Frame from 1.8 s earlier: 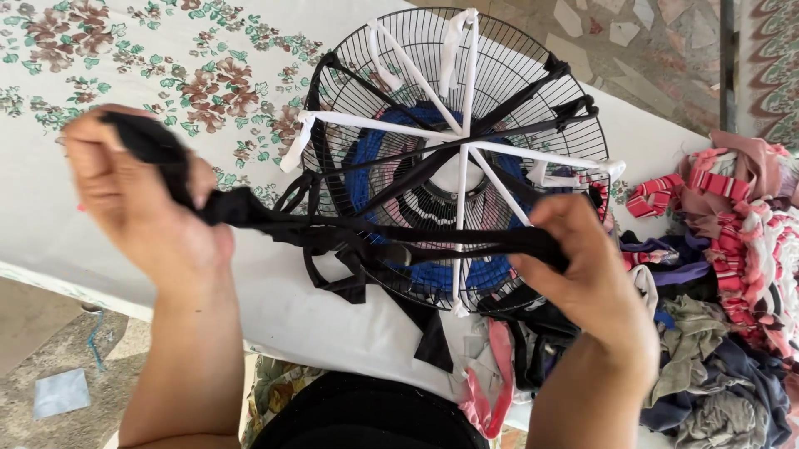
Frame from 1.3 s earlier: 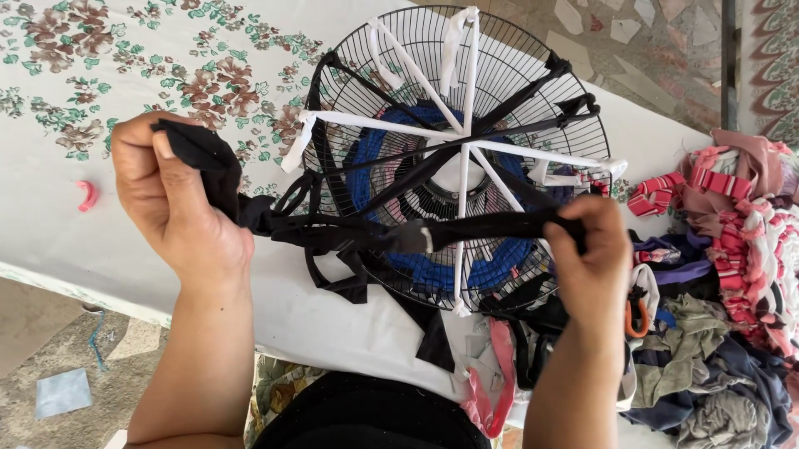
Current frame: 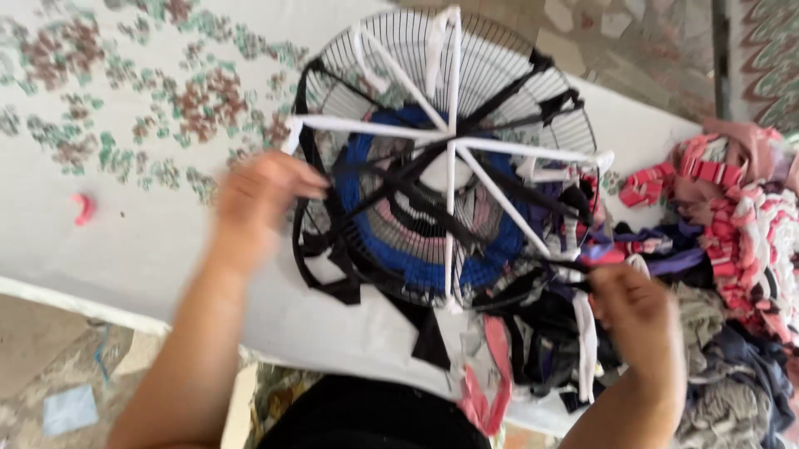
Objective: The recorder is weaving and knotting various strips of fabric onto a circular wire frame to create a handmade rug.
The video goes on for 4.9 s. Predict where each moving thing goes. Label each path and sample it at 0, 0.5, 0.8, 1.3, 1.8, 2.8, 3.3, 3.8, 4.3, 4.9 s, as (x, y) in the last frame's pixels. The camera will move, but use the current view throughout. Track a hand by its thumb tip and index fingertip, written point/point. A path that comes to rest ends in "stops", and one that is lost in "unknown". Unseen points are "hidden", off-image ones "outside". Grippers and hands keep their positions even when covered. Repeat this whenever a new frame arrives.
long black fabric strip: (456, 231) (495, 286) (506, 279) (465, 248) (480, 269) (431, 357) (425, 374) (431, 330) (388, 286) (384, 287)
left hand: (284, 179)/(309, 182) (442, 279)/(423, 271) (421, 256)/(383, 266) (408, 240)/(378, 248) (402, 232)/(370, 248) (431, 387)/(447, 339) (383, 395)/(372, 377) (186, 335)/(214, 323) (12, 204)/(83, 234) (307, 197)/(324, 162)
right hand: (601, 278)/(592, 275) (599, 315)/(580, 318) (712, 271)/(623, 277) (657, 258)/(556, 225) (648, 255)/(571, 228) (469, 414)/(464, 395) (468, 391)/(470, 378) (643, 348)/(644, 349) (647, 335)/(658, 344) (467, 304)/(482, 264)

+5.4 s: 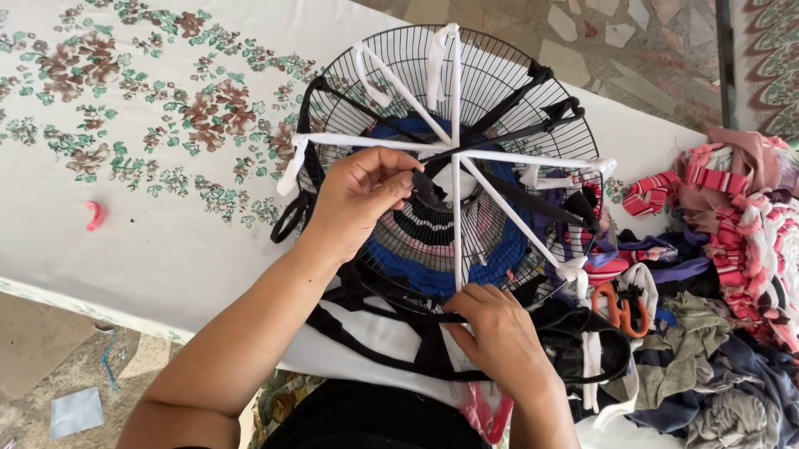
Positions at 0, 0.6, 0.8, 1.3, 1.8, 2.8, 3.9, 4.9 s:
long black fabric strip: (399, 299) (436, 310) (436, 312) (418, 259) (416, 307) (496, 300) (474, 248) (414, 248)
left hand: (413, 180)/(417, 172) (456, 262)/(448, 251) (452, 259)/(453, 252) (441, 205)/(456, 201) (464, 138)/(464, 152) (463, 303)/(462, 293) (427, 238)/(431, 248) (440, 183)/(450, 193)
right hand: (446, 326)/(452, 308) (473, 257)/(474, 248) (473, 247)/(475, 239) (486, 241)/(484, 233) (487, 104)/(489, 104) (451, 365)/(445, 345) (573, 299)/(557, 289) (482, 139)/(484, 136)

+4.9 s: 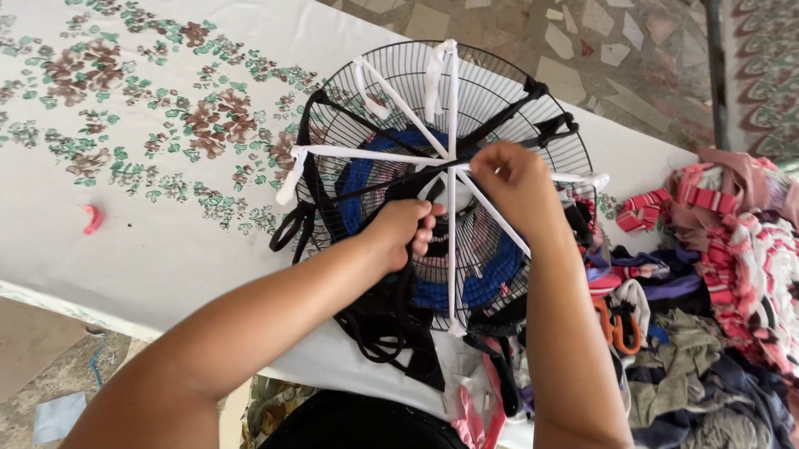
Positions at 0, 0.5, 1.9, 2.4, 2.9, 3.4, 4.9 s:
long black fabric strip: (407, 277) (412, 288) (415, 259) (459, 179) (459, 184) (458, 183) (462, 169)
round wire fan guard with tied strips: (447, 177) (447, 177) (447, 177) (447, 177) (447, 177) (447, 177) (461, 197)
left hand: (434, 211)/(444, 222) (448, 181)/(457, 193) (460, 183)/(434, 189) (481, 67)/(482, 72) (465, 81)/(479, 88) (471, 84)/(478, 95) (489, 63)/(498, 62)
right hand: (474, 172)/(476, 169) (454, 158)/(447, 153) (536, 103)/(532, 97) (472, 121)/(478, 100) (465, 118)/(471, 99) (467, 119)/(469, 101) (504, 272)/(500, 263)

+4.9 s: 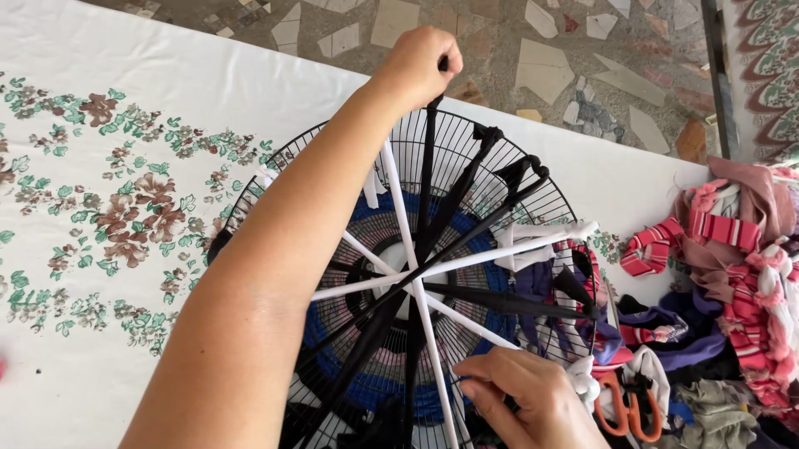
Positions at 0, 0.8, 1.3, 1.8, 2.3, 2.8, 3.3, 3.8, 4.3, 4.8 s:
long black fabric strip: (424, 206) (429, 207) (433, 225) (386, 271) (383, 334) (405, 322) (395, 330) (401, 344) (407, 328) (394, 337)
round wire fan guard with tied strips: (411, 282) (424, 277) (414, 267) (390, 276) (389, 288) (387, 300) (387, 300) (387, 299) (396, 291) (385, 279)
left hand: (440, 74)/(450, 73) (428, 139)/(417, 135) (420, 324)/(420, 309) outside/(367, 444) outside outside outside/(363, 442) outside outside/(388, 428) (405, 408)/(396, 386)
right hand: (471, 379)/(467, 362) outside (396, 438)/(403, 406) outside/(370, 445) (400, 426)/(395, 408) outside/(414, 392) outside outside outside/(414, 417) outside

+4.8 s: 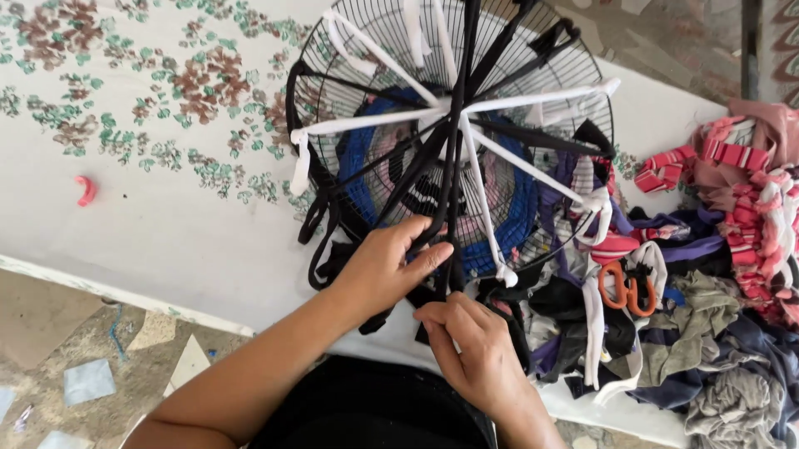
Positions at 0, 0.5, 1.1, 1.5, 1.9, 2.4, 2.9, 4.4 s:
long black fabric strip: (447, 187) (425, 192) (458, 201) (433, 158) (447, 170) (449, 169) (454, 171) (456, 199)
round wire fan guard with tied strips: (453, 125) (453, 123) (453, 123) (458, 120) (466, 115) (468, 116) (473, 118) (460, 115)
left hand: (448, 249)/(438, 241) (423, 247)/(437, 245) (453, 264)/(473, 257) (448, 206)/(455, 188) (442, 241)/(437, 222) (419, 201)/(422, 202) (462, 180)/(447, 198) (456, 243)/(443, 239)
right hand: (433, 321)/(429, 309) (435, 345)/(440, 321) (512, 293)/(496, 285) (487, 263)/(476, 239) (499, 226)/(486, 209) (507, 233)/(492, 214) (469, 257)/(456, 241) (446, 295)/(463, 304)

